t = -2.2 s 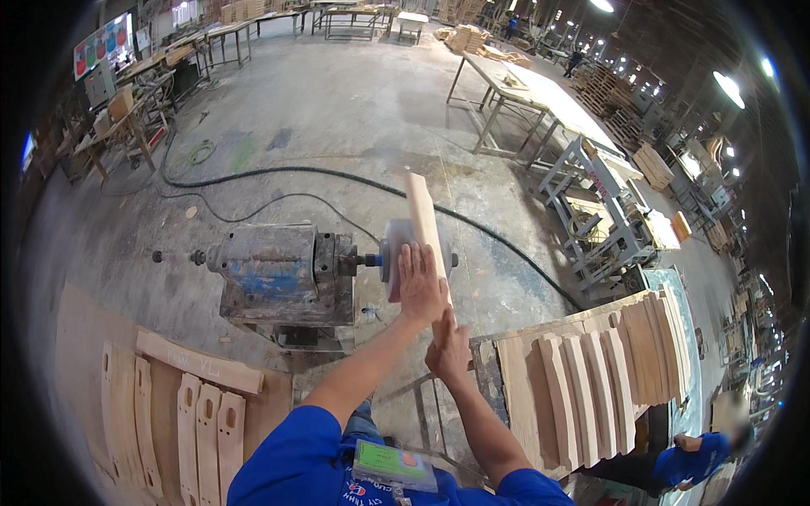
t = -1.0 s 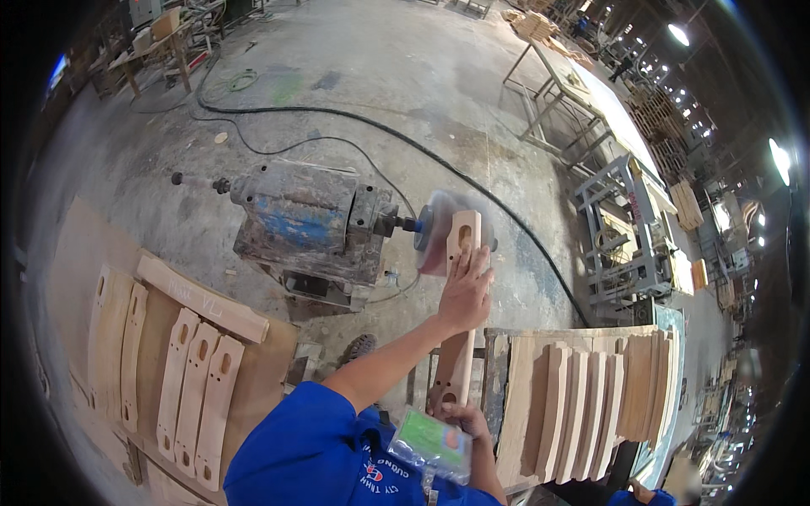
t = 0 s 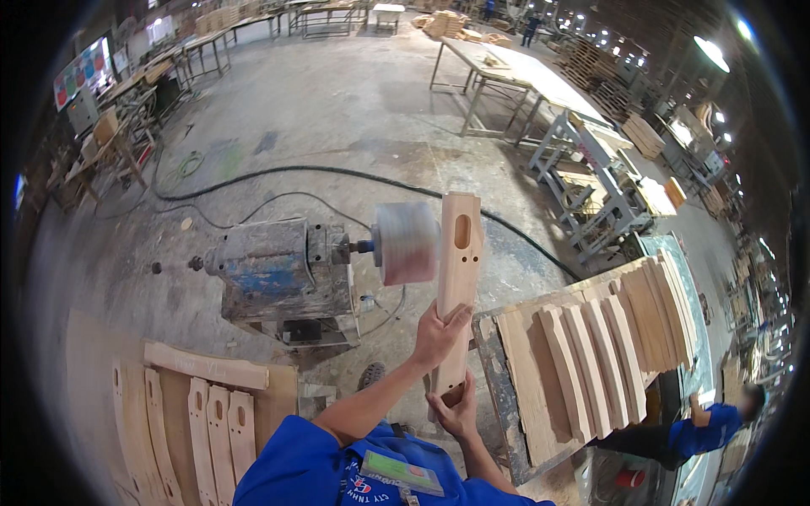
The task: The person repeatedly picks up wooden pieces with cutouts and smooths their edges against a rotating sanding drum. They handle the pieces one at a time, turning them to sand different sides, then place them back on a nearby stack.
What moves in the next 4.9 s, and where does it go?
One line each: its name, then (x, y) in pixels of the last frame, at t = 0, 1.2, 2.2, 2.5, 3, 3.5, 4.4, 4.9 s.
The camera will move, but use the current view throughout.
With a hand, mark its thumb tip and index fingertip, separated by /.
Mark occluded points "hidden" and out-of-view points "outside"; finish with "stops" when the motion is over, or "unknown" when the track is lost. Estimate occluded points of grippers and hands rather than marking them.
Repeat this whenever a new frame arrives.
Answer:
curved wooden slat with cutouts: (456, 297) (416, 247) (434, 338) (441, 293) (425, 228) (421, 245) (432, 305) (429, 317)
left hand: (469, 307)/(463, 303) (439, 273)/(428, 240) (453, 358)/(441, 327) (457, 285)/(455, 284) (447, 257)/(436, 223) (439, 269)/(421, 237) (442, 287)/(440, 260) (439, 279)/(433, 249)
right hand: (429, 394)/(459, 368) (427, 328)/(438, 296) (442, 431)/(434, 408) (455, 379)/(448, 351) (422, 295)/(429, 276) (437, 339)/(454, 295) (438, 399)/(446, 363) (442, 388)/(432, 376)

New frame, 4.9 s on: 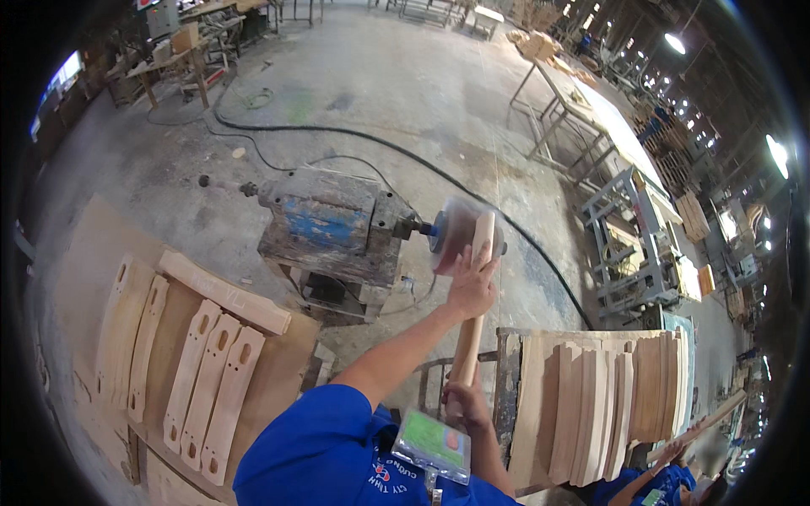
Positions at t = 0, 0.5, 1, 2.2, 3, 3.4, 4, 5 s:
curved wooden slat with cutouts: (472, 316) (353, 352) (156, 342) hidden (147, 340) stops
curved wooden slat with cutouts: (566, 411) hidden hidden (579, 415) (501, 367) (480, 239) (485, 249) (476, 339)
left hand: (488, 285)/(492, 255) (332, 335)/(374, 324) (174, 343)/(151, 320) (318, 336)/(316, 324) (511, 343)/(505, 347) (499, 239)/(493, 208) (492, 272)/(489, 238) (491, 375)/(502, 345)
right hand: (458, 389)/(450, 375) (433, 416)/(379, 422) (353, 415)/(355, 395) (561, 449)/(583, 440) (476, 444)/(464, 419) (478, 289)/(464, 285) (467, 329)/(492, 295) (456, 416)/(459, 390)

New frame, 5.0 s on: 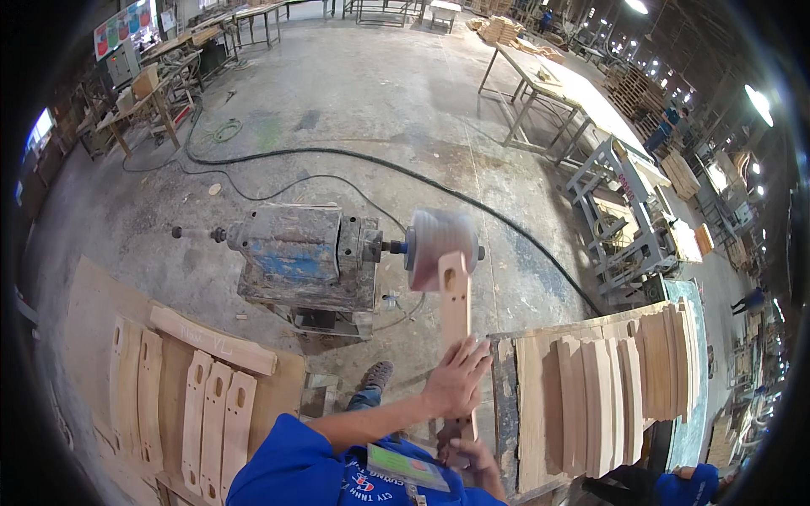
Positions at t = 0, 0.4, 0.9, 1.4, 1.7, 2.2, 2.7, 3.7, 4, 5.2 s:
curved wooden slat with cutouts: (457, 354) (468, 280) (447, 228) (450, 270) (450, 304) (461, 308) (452, 325) (452, 336) (485, 319) (452, 307)
left hand: (479, 387)/(487, 355) (479, 298)/(460, 283) (449, 250)/(441, 218) (461, 298)/(446, 259) (460, 321)/(444, 284) (468, 311)/(442, 270) (465, 290)/(457, 253) (468, 384)/(470, 361) (489, 342)/(484, 336) (479, 348)/(484, 313)
right hand: (452, 430)/(453, 402) (440, 374)/(481, 345) (431, 293)/(428, 282) (451, 368)/(468, 328) (452, 393)/(468, 359) (463, 408)/(483, 372) (445, 417)/(453, 382) (492, 428)/(496, 387) (528, 409)/(529, 373) (442, 404)/(455, 369)

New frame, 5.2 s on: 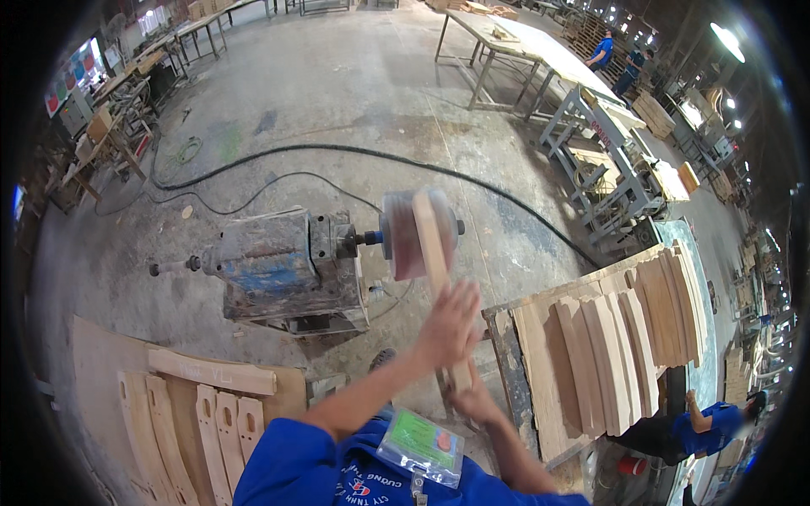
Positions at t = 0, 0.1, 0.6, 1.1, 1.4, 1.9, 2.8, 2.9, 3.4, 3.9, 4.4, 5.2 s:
curved wooden slat with cutouts: (442, 291) (436, 259) (450, 264) (458, 321) (453, 308) (432, 217) (460, 305) (446, 277) (452, 298) (456, 299) (382, 350) (164, 452)
left hand: (477, 330)/(477, 292) (473, 265)/(469, 230) (468, 303)/(467, 276) (475, 378)/(467, 341) (458, 313)/(458, 314) (458, 246)/(442, 213) (472, 311)/(468, 286) (456, 284)/(453, 262) (462, 295)/(464, 277) (467, 287)/(469, 266) (403, 366)/(351, 344) (181, 463)/(150, 460)
right hand: (450, 391)/(456, 353) (459, 330)/(431, 318) (458, 354)/(459, 316) (479, 418)/(484, 380) (451, 410)/(486, 372) (429, 288)/(443, 259) (464, 404)/(477, 369) (462, 374)/(480, 332) (453, 397)/(464, 363) (454, 392)/(462, 366) (423, 443)/(406, 432) (384, 444)/(383, 413)

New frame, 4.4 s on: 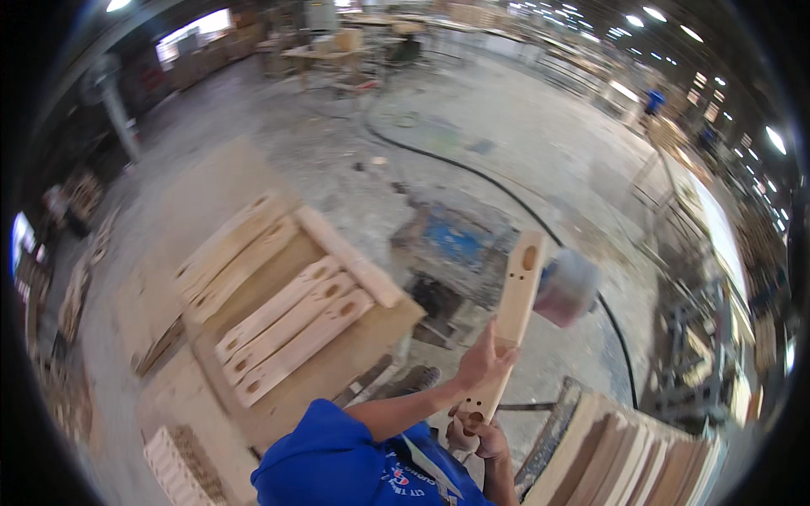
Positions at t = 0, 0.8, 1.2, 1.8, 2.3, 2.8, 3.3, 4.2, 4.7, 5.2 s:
curved wooden slat with cutouts: (508, 335) (246, 258) (284, 271) (288, 302) (248, 269) (259, 256) (254, 259) (247, 263) stops
curved wooden slat with cutouts: hidden hidden hidden hidden hidden hidden outside (572, 383) (574, 307) (579, 302)
left hand: (518, 351)/(494, 314) (256, 277)/(234, 249) (318, 274)/(308, 269) (293, 316)/(287, 289) (251, 274)/(236, 252) (265, 260)/(258, 236) (391, 300)/(390, 283) (580, 358)/(578, 367) (571, 340)/(583, 317) (599, 328)/(607, 311)
right hand: (468, 423)/(459, 410) (428, 410)/(444, 392) (361, 327)/(360, 278) (367, 325)/(364, 279) (425, 383)/(437, 355) (426, 418)/(447, 398) outside (519, 453)/(524, 433) (534, 361)/(563, 356) (576, 344)/(552, 331)

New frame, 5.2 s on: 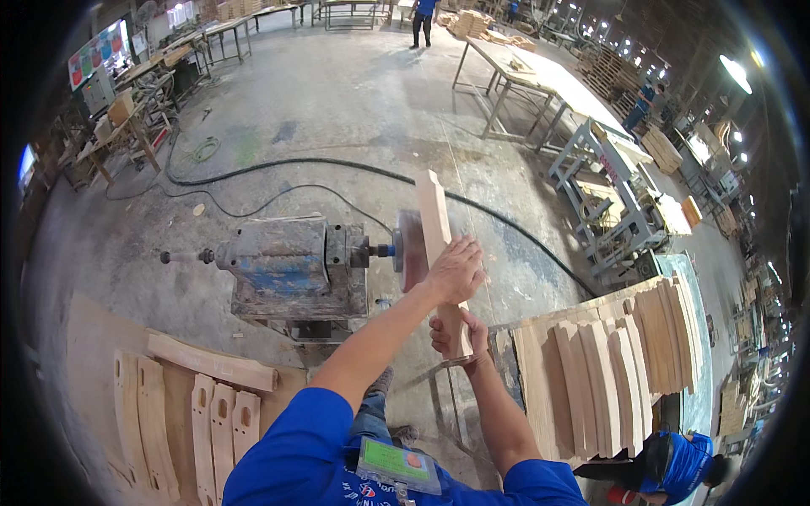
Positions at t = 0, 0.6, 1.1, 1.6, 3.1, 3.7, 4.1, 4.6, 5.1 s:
curved wooden slat with cutouts: (444, 266) (431, 244) (436, 265) (436, 326) (454, 338) (452, 330) (468, 330) (472, 312) (445, 249)
left hand: (484, 277)/(482, 252) (454, 282)/(451, 251) (470, 280)/(469, 259) (454, 324)/(448, 318) (465, 310)/(465, 281) (460, 301)/(463, 278) (480, 340)/(481, 317) (484, 311)/(484, 308) (466, 259)/(454, 226)
right hand: (468, 309)/(435, 310) (437, 322)/(462, 290) (465, 312)/(435, 319) (447, 422)/(468, 383) (450, 416)/(464, 379) (449, 414)/(459, 378) (483, 428)/(491, 383) (451, 416)/(449, 390) (457, 292)/(433, 291)

